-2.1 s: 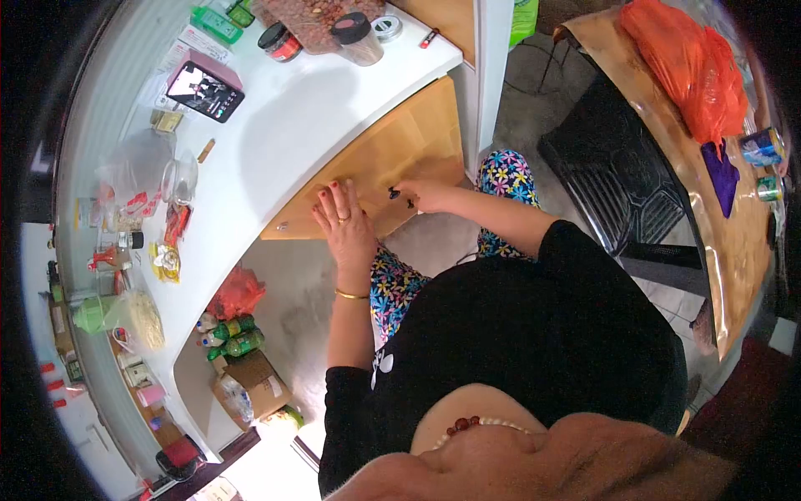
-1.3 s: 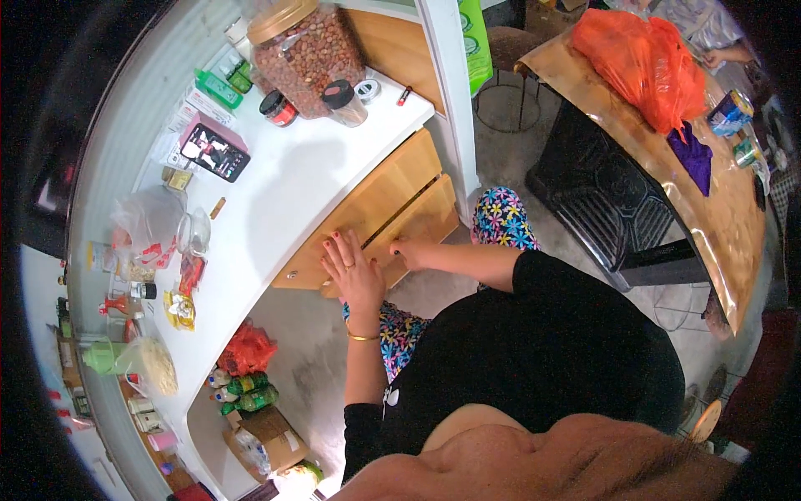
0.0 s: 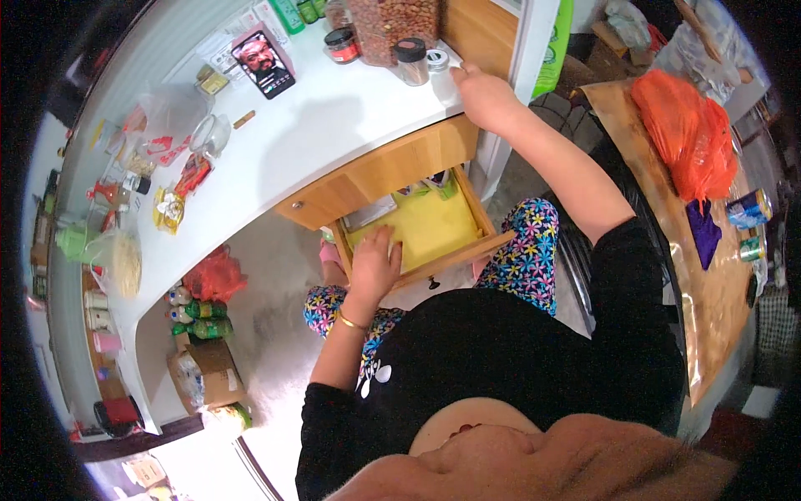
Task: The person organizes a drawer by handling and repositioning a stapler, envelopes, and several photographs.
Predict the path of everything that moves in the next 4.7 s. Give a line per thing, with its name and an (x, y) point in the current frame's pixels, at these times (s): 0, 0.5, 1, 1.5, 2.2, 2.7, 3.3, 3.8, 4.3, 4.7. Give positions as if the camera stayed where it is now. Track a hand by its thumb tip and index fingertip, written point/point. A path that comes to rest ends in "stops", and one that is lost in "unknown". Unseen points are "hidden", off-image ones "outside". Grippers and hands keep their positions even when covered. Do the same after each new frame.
wooden drawer with silver lock: (376, 173) (384, 170) (389, 183) (404, 219) (395, 234) (396, 238) (396, 258) (394, 266) (396, 242) (396, 213)
small red, black and white box: hidden hidden hidden hidden (401, 220) hidden hidden hidden (450, 227) (488, 253)
left hand: (398, 246)/(391, 231) (382, 192)/(365, 160) (389, 203)/(375, 172) (404, 260)/(396, 230) (413, 282)/(407, 251) (414, 283)/(409, 252) (421, 299)/(421, 273) (424, 307)/(424, 283) (403, 276)/(406, 249) (382, 238)/(384, 209)
right hand: (475, 94)/(460, 75) (467, 79)/(468, 79) (473, 81)/(471, 75) (448, 147)/(441, 140) (412, 222)/(409, 221) (412, 224)/(406, 227) (423, 244)/(419, 250) (427, 254)/(422, 258) (439, 211)/(426, 205) (482, 237)/(472, 230)

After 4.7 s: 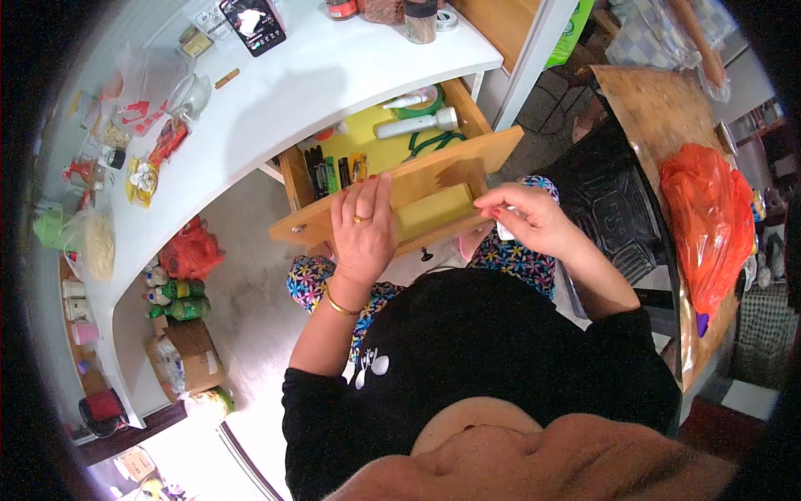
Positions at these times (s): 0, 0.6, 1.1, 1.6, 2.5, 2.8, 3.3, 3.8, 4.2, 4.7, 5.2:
wooden drawer with black knob and yellow liner: (432, 219) (419, 206) (413, 210) (412, 212) (407, 216) (411, 205) (407, 214) (419, 257) (420, 261) (419, 262) (410, 270)
wooden drawer with silver lock: (398, 182) (382, 128) (372, 135) stops
small red, black and white box: (503, 230) hidden hidden hidden hidden hidden hidden (476, 266) (466, 272) (470, 273) (409, 225)
left hand: (382, 210)/(386, 177) (359, 150)/(361, 116) (382, 244)/(373, 247) (395, 245)/(380, 251) (403, 282)/(387, 276) (406, 279)/(388, 272) (405, 271)/(390, 270) (413, 279)/(395, 277) (420, 292)/(401, 292) (395, 258)/(378, 241) (400, 263)/(386, 252)
right hand: (495, 213)/(485, 205) (475, 220)/(466, 208) (470, 225)/(466, 219) (463, 261)/(456, 259) (435, 311)/(434, 308) (434, 313)/(435, 312) (435, 316)/(437, 311) (462, 251)/(455, 243) (452, 259)/(450, 248) (453, 263)/(452, 253) (395, 214)/(399, 216)

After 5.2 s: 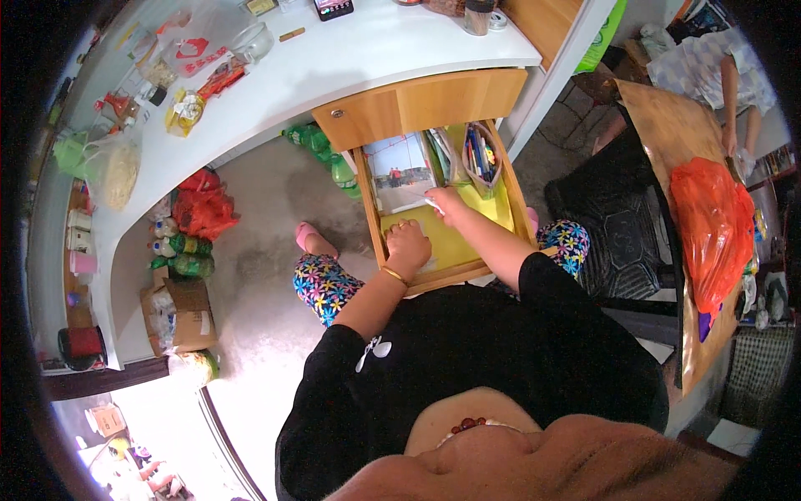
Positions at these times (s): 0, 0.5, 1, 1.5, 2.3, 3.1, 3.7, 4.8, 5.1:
small red, black and white box: (434, 207) (435, 206) (458, 216) (552, 255) (463, 142) (445, 176) hidden (464, 210) (465, 209)
stack of large photographs: (402, 173) (401, 172) (419, 176) (486, 198) (382, 104) (359, 75) stops
clear green-edged pouch of cards and papers: (446, 157) (446, 157) (446, 157) (446, 157) (446, 157) (429, 165) (434, 155) (441, 155) (431, 158)
left hand: (422, 239)/(409, 228) (424, 240)/(413, 227) (427, 243)/(415, 230) (427, 241)/(415, 230) (428, 240)/(415, 231) (424, 242)/(411, 233) (424, 241)/(410, 233) (438, 217)/(426, 193) (440, 180)/(417, 163)
right hand: (423, 194)/(426, 197) (419, 191)/(424, 192) (443, 198)/(444, 195) (536, 233)/(526, 221) (438, 120)/(434, 122) (432, 156)/(433, 151) (426, 194)/(444, 164) (466, 191)/(470, 196) (466, 196)/(464, 205)

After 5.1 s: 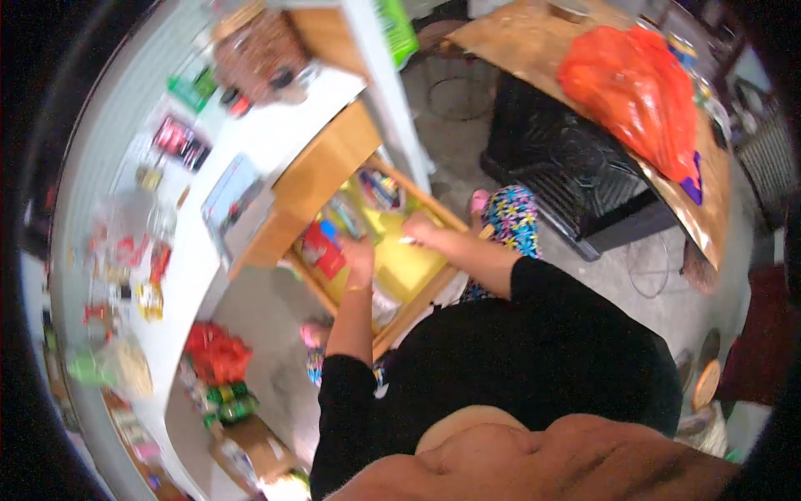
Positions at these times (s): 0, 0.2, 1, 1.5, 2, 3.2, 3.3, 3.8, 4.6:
clear green-edged pouch of cards and papers: (349, 219) (353, 214) (359, 204) stops
left hand: (369, 231)/(344, 230) (367, 231)/(350, 220) (373, 224)/(360, 203) (370, 229)/(356, 212) (372, 227)/(353, 210) (374, 234)/(357, 218) (378, 231)/(361, 211) (386, 225)/(359, 203) (387, 226)/(356, 210)
right hand: (402, 228)/(406, 236) (393, 231)/(394, 226) (390, 237)/(393, 217) (388, 236)/(387, 222) (390, 238)/(390, 227) (390, 244)/(393, 243) (389, 237)/(396, 228) (387, 231)/(400, 204) (398, 229)/(404, 199)

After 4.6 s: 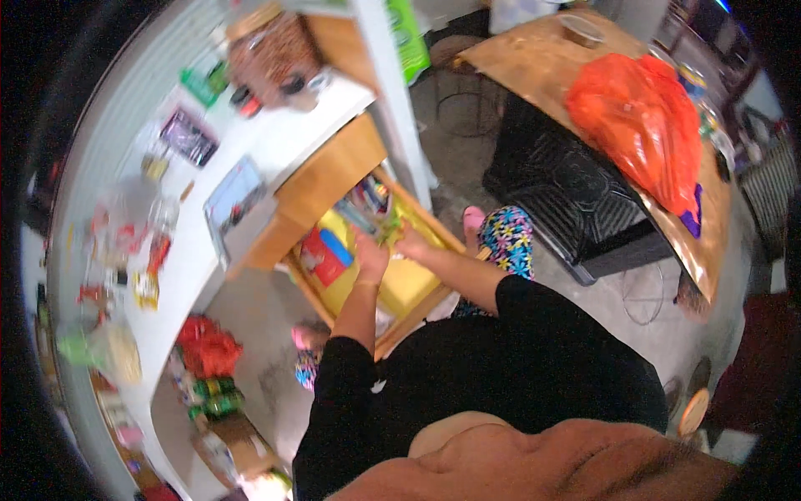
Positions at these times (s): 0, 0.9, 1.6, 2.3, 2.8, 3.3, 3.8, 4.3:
clear green-edged pouch of cards and papers: (358, 218) (345, 220) (353, 224) (347, 233) (347, 233) (358, 222) stops
left hand: (384, 241)/(354, 222) (371, 245)/(350, 225) (368, 250)/(353, 228) (357, 268)/(347, 248) (343, 262)/(333, 255) (373, 236)/(359, 214) (381, 241)/(360, 219) (381, 241)/(354, 219)
right hand: (394, 245)/(402, 215) (393, 248)/(398, 220) (395, 242)/(399, 222) (387, 255)/(386, 244) (395, 250)/(393, 242) (396, 253)/(394, 240) (394, 253)/(394, 230) (395, 248)/(398, 228)

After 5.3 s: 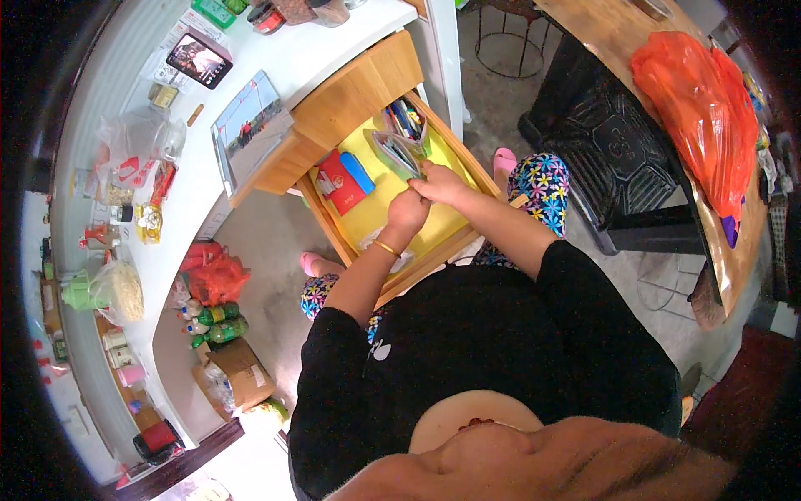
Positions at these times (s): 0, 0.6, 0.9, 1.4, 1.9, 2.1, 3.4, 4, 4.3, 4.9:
clear green-edged pouch of cards and papers: (398, 157) (433, 175) (446, 172) (448, 152) (407, 116) (405, 116) (409, 126) stops
clear green-edged pouch of pens: (405, 121) (405, 121) (399, 120) (392, 138) (384, 141) (386, 138) stops
blue stapler: (357, 173) (357, 173) (357, 173) (357, 173) (357, 173) (357, 173) (357, 173) (357, 173) (352, 171) (370, 215)
left hand: (426, 196)/(419, 196) (385, 138)/(381, 144) (404, 128)/(403, 140) (386, 156)/(396, 159) (389, 165)/(392, 166) (391, 158)/(391, 153) (394, 155)/(380, 146) (359, 183)/(336, 169) (365, 177)/(352, 175) (387, 197)/(393, 181)
right hand: (415, 182)/(425, 169) (454, 180)/(455, 179) (472, 185)/(474, 183) (465, 172)/(467, 172) (414, 135)/(416, 130) (415, 138)/(423, 126) (415, 170)/(414, 151) (415, 198)/(409, 189) (421, 197)/(417, 187) (387, 190)/(375, 179)

